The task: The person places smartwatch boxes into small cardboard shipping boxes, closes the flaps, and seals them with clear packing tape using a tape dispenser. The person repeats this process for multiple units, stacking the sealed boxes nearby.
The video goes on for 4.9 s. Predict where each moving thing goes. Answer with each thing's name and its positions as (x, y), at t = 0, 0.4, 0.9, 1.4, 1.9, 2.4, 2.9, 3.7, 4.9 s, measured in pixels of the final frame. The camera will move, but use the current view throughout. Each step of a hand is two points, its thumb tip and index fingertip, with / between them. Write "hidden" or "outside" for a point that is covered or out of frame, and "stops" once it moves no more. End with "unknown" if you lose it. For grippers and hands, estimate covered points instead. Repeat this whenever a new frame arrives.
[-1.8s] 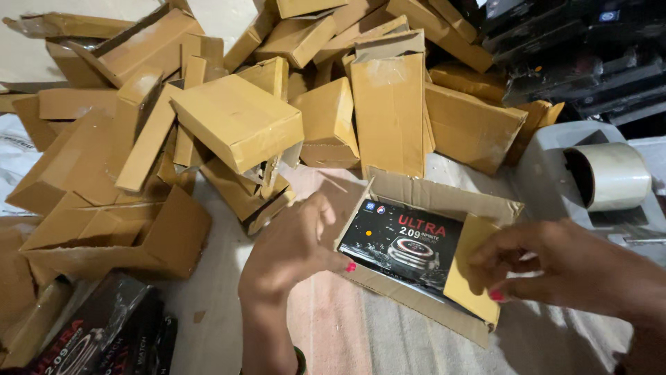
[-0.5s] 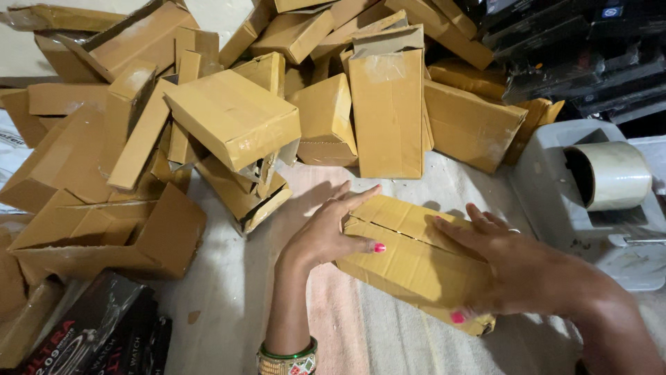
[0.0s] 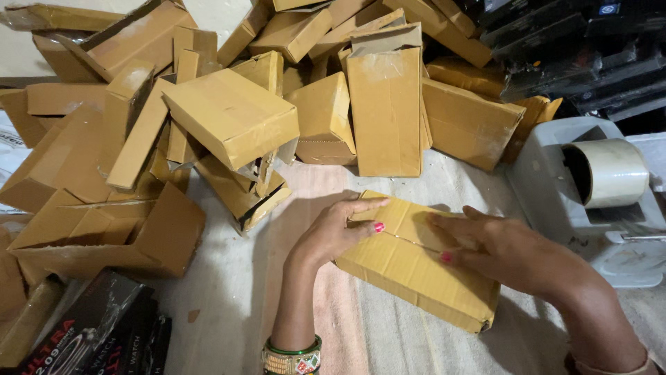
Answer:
yellow cardboard shipping box: (418, 258) (419, 258) (415, 258) (402, 263) (407, 252) (408, 253) (407, 252) (406, 259) (400, 259)
left hand: (381, 228)/(386, 198) (387, 226)/(371, 186) (391, 237)/(388, 192) (373, 256)/(358, 223) (429, 304)/(401, 240) (429, 300)/(402, 240) (428, 299)/(403, 240) (427, 301)/(401, 247) (420, 302)/(395, 248)
right hand: (441, 257)/(437, 219) (438, 248)/(436, 207) (440, 289)/(422, 221) (453, 301)/(415, 251) (543, 252)/(548, 221) (657, 206)/(646, 206) (663, 260)/(660, 260) (437, 239)/(446, 229) (410, 190)/(427, 153)

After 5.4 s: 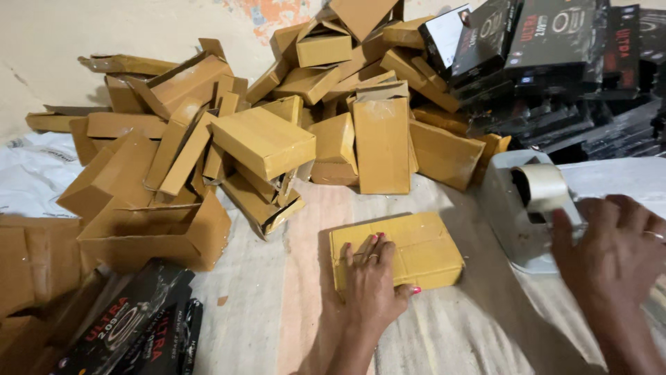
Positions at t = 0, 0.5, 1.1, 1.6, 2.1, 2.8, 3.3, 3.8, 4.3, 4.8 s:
yellow cardboard shipping box: (396, 253) (397, 251) (395, 249) (391, 252) (390, 251) (390, 248) (394, 248) (394, 252) (435, 257) (436, 266)
left hand: (412, 288)/(390, 248) (415, 286)/(392, 244) (411, 281)/(386, 236) (408, 283)/(383, 240) (405, 286)/(388, 262) (399, 278)/(388, 249) (387, 275)/(376, 266) (369, 253)/(336, 246) (438, 229)/(415, 191) (436, 240)/(421, 209)
right hand: (555, 218)/(579, 214) (575, 212)/(571, 217) (579, 250)/(573, 255) (540, 249)/(538, 253) (353, 249)/(353, 245) (322, 232)/(330, 185) (342, 214)/(348, 184) (426, 216)/(430, 212) (549, 243)/(569, 233) (583, 218)/(575, 222)

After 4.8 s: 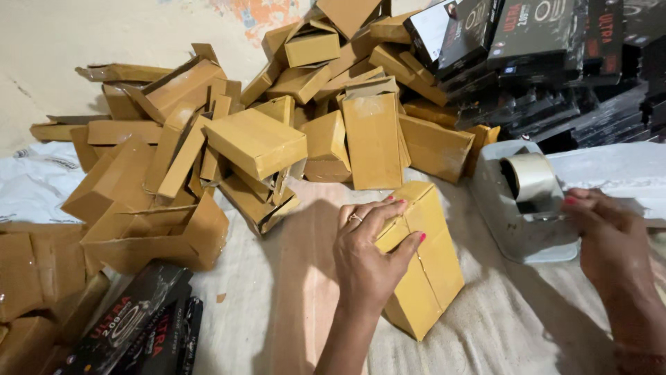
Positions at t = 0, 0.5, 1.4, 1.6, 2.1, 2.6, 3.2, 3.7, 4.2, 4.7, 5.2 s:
yellow cardboard shipping box: (418, 260) (421, 258) (428, 260) (426, 261) (432, 266) (379, 257) (393, 271) (385, 293) stops
left hand: (419, 235)/(402, 205) (419, 237)/(396, 207) (432, 230)/(410, 212) (402, 213)/(403, 197) (401, 221)/(407, 198) (332, 231)/(325, 220) (361, 302)/(335, 292) (382, 271)/(364, 227) (380, 273)/(364, 240) stops
right hand: (572, 208)/(565, 212) (571, 247)/(572, 245) (438, 218)/(442, 202) (445, 212)/(466, 168) (425, 218)/(415, 205) (450, 255)/(454, 237) (445, 238)/(437, 209) (397, 262)/(381, 221) (537, 211)/(568, 208) (577, 203)/(574, 199) (579, 244)/(580, 243)

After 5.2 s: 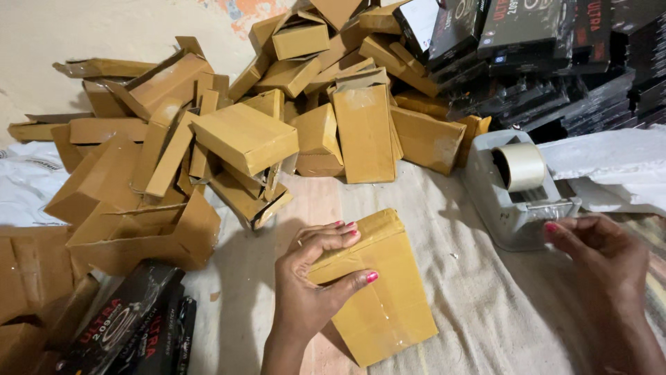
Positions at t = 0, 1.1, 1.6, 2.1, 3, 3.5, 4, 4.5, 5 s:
yellow cardboard shipping box: (377, 286) (362, 292) (361, 304) (341, 287) (344, 311) (355, 259) (365, 253) (357, 255) (353, 249)
left hand: (371, 274)/(353, 241) (330, 244)/(329, 217) (303, 251)/(299, 208) (304, 238)/(292, 224) (312, 278)/(283, 301) (279, 299)/(281, 268) (344, 240)/(320, 213) (331, 243)/(290, 215) (310, 242)/(288, 229)
right hand: (566, 232)/(568, 231) (374, 253)/(407, 152) (337, 266)/(323, 244) (363, 265)/(371, 214) (379, 295)/(405, 258) (402, 248)/(395, 236) (331, 270)/(324, 229) (378, 234)/(385, 203) (375, 224)/(389, 202)

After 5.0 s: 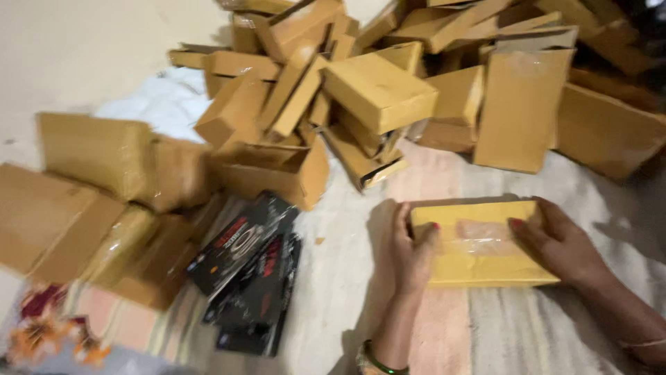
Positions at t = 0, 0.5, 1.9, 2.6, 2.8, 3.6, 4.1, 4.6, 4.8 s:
yellow cardboard shipping box: (482, 244) (514, 246) (490, 208) (239, 281) (239, 281) (249, 265) stops
black smartwatch box: (241, 245) (241, 245) (381, 176) (395, 188) stops
stack of black smartwatch boxes: (258, 297) (271, 282) (408, 224) (442, 215) stops
deep open brown cardboard box: (271, 172) (271, 172) (271, 172) (271, 172) (296, 155) hidden hidden (458, 16) (458, 16)
left hand: (437, 221)/(411, 200) (230, 248)/(185, 248) (386, 215)/(373, 215) (310, 301)/(298, 296) (301, 303)/(291, 298) (345, 294)/(340, 293) (358, 284)/(357, 282) (315, 137)/(306, 151) (299, 123)/(285, 139)
right hand: (516, 223)/(540, 202) (529, 224)/(551, 212) (507, 208)/(501, 200) (259, 239)/(266, 234) (278, 213)/(284, 194) (283, 9)/outside (378, 165)/(379, 156) (437, 191)/(438, 188) (436, 193)/(435, 188)

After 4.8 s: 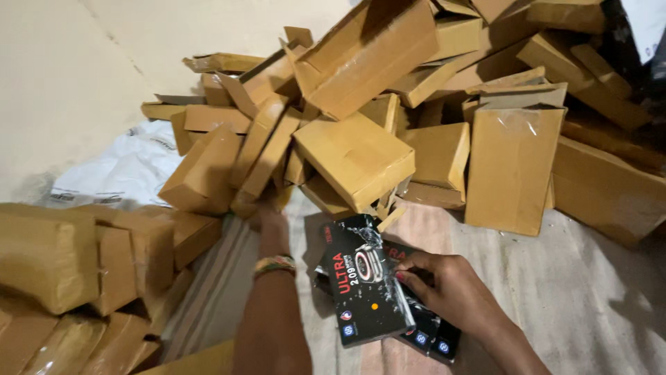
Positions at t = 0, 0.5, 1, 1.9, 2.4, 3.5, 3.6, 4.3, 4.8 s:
black smartwatch box: (366, 278) (366, 278) (355, 272) (334, 260) (346, 264) (445, 294) (443, 298) stops
shallow orange-yellow cardboard box: (255, 203) (149, 103) (384, 296) (571, 352) (602, 351) (616, 336) stops
left hand: (260, 187)/(247, 204) (174, 119)/(112, 99) (321, 290)/(310, 263) (371, 265)/(347, 249) (328, 276)/(329, 282) (407, 281)/(414, 254) (407, 287)/(410, 252) (405, 280)/(402, 252) (408, 289)/(395, 244)
right hand: (401, 277)/(401, 269) (410, 268)/(408, 259) (547, 233)/(504, 208) (513, 294)/(507, 266) (484, 333)/(462, 303) (435, 318)/(426, 255) (436, 323)/(425, 256) (447, 325)/(423, 258) (451, 330)/(422, 257)

